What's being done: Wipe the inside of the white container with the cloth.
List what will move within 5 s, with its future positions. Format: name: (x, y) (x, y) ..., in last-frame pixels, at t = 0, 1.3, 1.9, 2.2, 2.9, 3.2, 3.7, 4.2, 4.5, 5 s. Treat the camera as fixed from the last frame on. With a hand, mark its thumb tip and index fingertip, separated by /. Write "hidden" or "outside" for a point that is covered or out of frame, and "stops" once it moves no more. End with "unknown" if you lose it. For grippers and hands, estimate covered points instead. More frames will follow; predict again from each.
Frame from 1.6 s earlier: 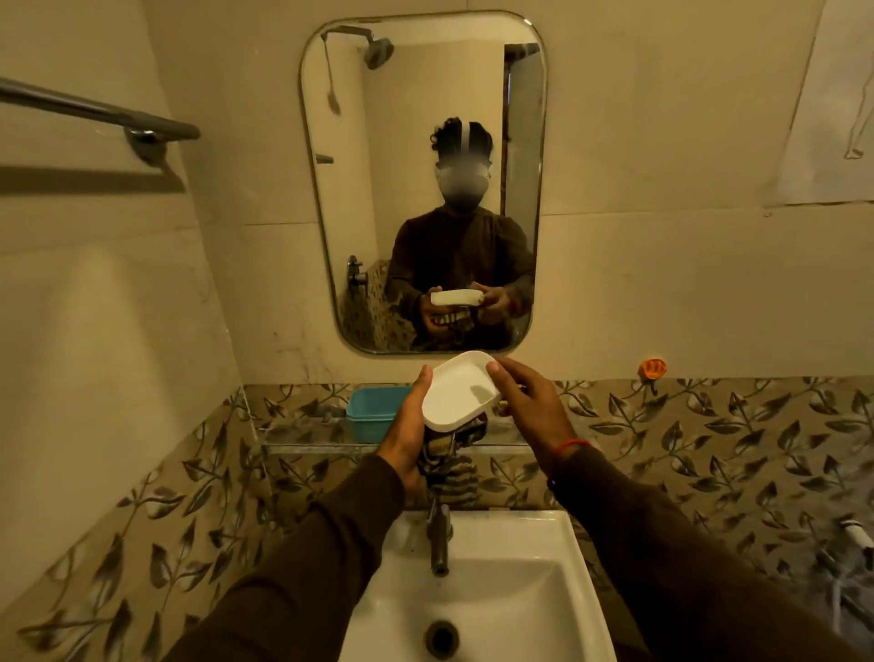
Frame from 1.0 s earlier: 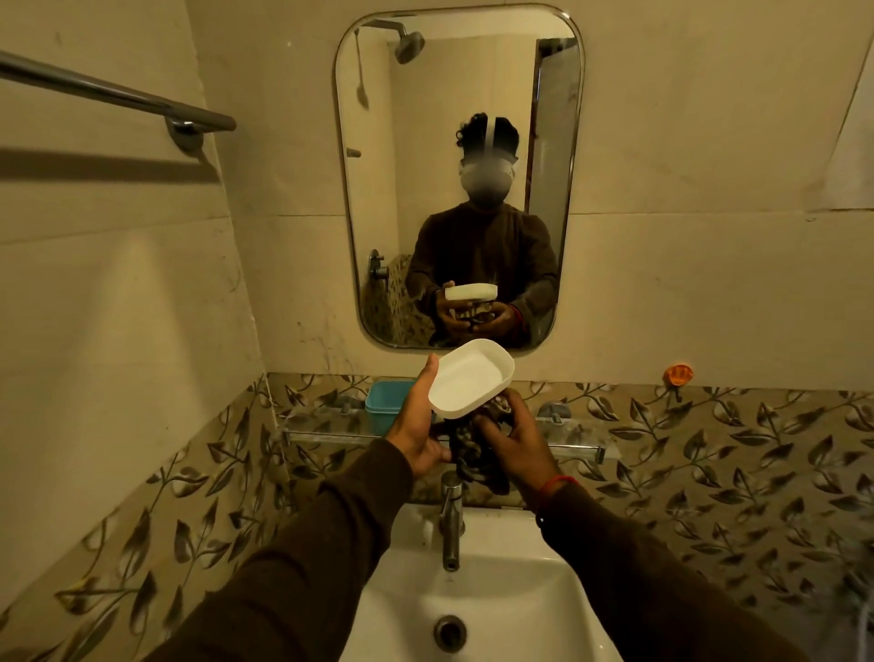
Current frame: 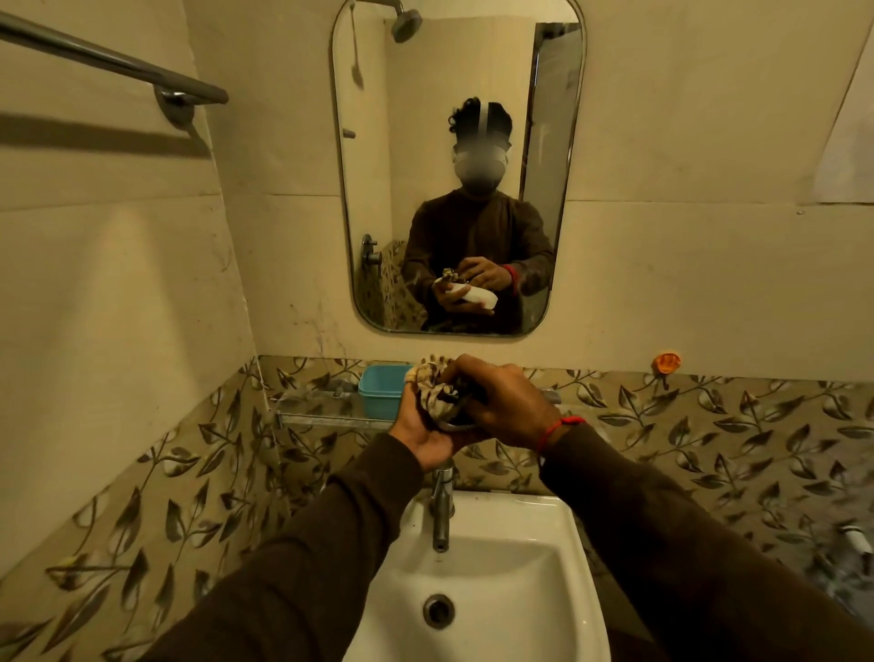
checked cloth: (437, 389) (442, 389) (443, 381) (437, 404) (451, 390) (472, 400) (449, 410) (444, 390) (469, 381) (519, 370)
right hand: (461, 401)/(443, 377) (464, 400)/(447, 372) (448, 391)/(443, 365) (451, 426)/(420, 403) (479, 410)/(451, 382) (480, 408)/(481, 386) (447, 424)/(434, 399) (454, 385)/(456, 373) (479, 384)/(486, 360) (520, 339)/(526, 334)

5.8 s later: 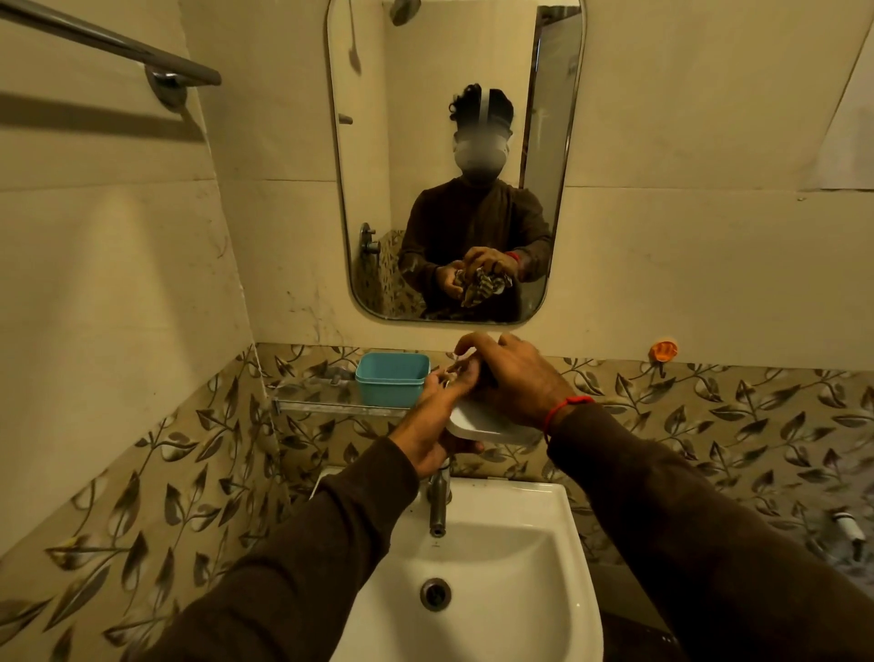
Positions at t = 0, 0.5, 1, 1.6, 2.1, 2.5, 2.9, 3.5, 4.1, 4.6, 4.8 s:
white plastic container: (481, 414) (472, 398) (472, 417) (453, 394) (462, 415) (435, 368) (461, 386) (476, 358) (488, 381) (455, 394) (458, 388)
checked cloth: (471, 375) (481, 368) (490, 378) (481, 380) (464, 371) (476, 383) (501, 377) (504, 364) (510, 361) (522, 401) (519, 438)
left hand: (473, 365)/(468, 370) (439, 356)/(444, 341) (463, 380)/(461, 379) (433, 348)/(428, 333) (440, 369)/(452, 350) (399, 339)/(405, 329) (444, 356)/(440, 359) (482, 360)/(491, 362) (478, 381)/(481, 373) (431, 382)/(432, 373) (434, 369)/(434, 360)
right hand: (462, 381)/(461, 344) (480, 373)/(489, 351) (494, 385)/(490, 355) (474, 368)/(477, 364) (466, 379)/(467, 363) (463, 379)/(465, 371) (488, 359)/(484, 357) (502, 343)/(481, 339) (515, 338)/(511, 327) (530, 337)/(505, 364) (509, 366)/(498, 397)

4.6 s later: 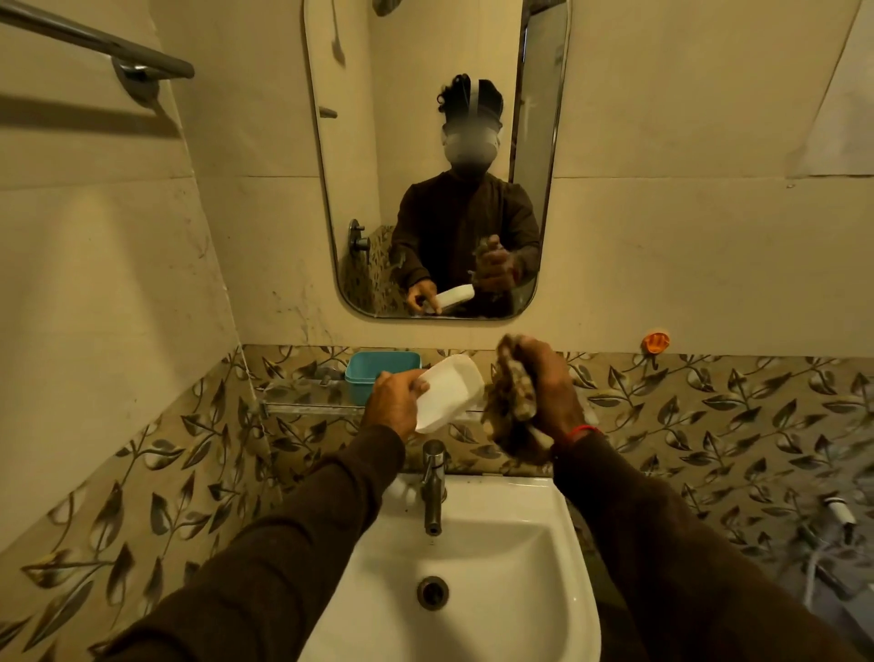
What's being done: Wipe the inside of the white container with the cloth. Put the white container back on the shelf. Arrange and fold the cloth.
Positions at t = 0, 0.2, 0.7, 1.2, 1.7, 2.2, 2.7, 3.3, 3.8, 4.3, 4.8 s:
white plastic container: (445, 392) (449, 386) (479, 388) (480, 378) (468, 388) stops
checked cloth: (512, 399) (510, 436) (534, 434) (530, 415) (518, 415) (533, 417) (541, 454) (506, 476) (454, 480) (466, 480) (463, 487)
left hand: (420, 381)/(421, 371) (423, 368)/(423, 358) (479, 383)/(462, 355) (467, 395)/(457, 348) (455, 400)/(450, 364) (457, 396)/(455, 350) (450, 412)/(455, 389) (460, 451)/(467, 448) (467, 404)/(479, 417) (427, 413)/(426, 433) (447, 475)/(449, 471)
right hand: (518, 333)/(495, 361) (498, 363)/(489, 395) (516, 387)/(517, 393) (511, 372)/(520, 381) (499, 378)/(511, 385) (521, 382)/(524, 378) (536, 427)/(529, 429) (540, 450)/(516, 450) (498, 475)/(490, 428) (490, 463)/(476, 450) (478, 413)/(456, 404)

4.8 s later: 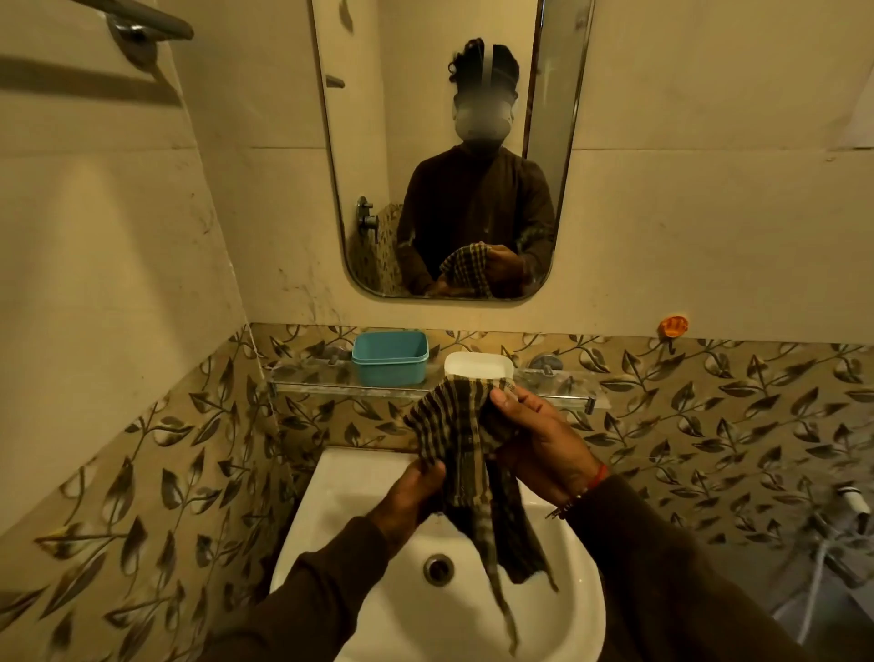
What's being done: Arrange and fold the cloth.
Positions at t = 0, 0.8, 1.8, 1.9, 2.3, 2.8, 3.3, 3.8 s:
checked cloth: (472, 471) (471, 444) (454, 483) (447, 487) (435, 506) (362, 470) (351, 454) (351, 458)
left hand: (456, 459)/(458, 454) (445, 420)/(453, 409) (442, 453)/(451, 458) (437, 456)/(448, 462) (386, 466)/(386, 475) (354, 468)/(360, 465) (345, 452)/(335, 437) (327, 453)/(329, 449)
right hand: (491, 396)/(468, 387) (538, 414)/(538, 386) (476, 450)/(490, 452) (467, 451)/(479, 433) (437, 488)/(438, 471) (370, 458)/(363, 454) (363, 453)/(366, 452) (368, 468)/(372, 458)

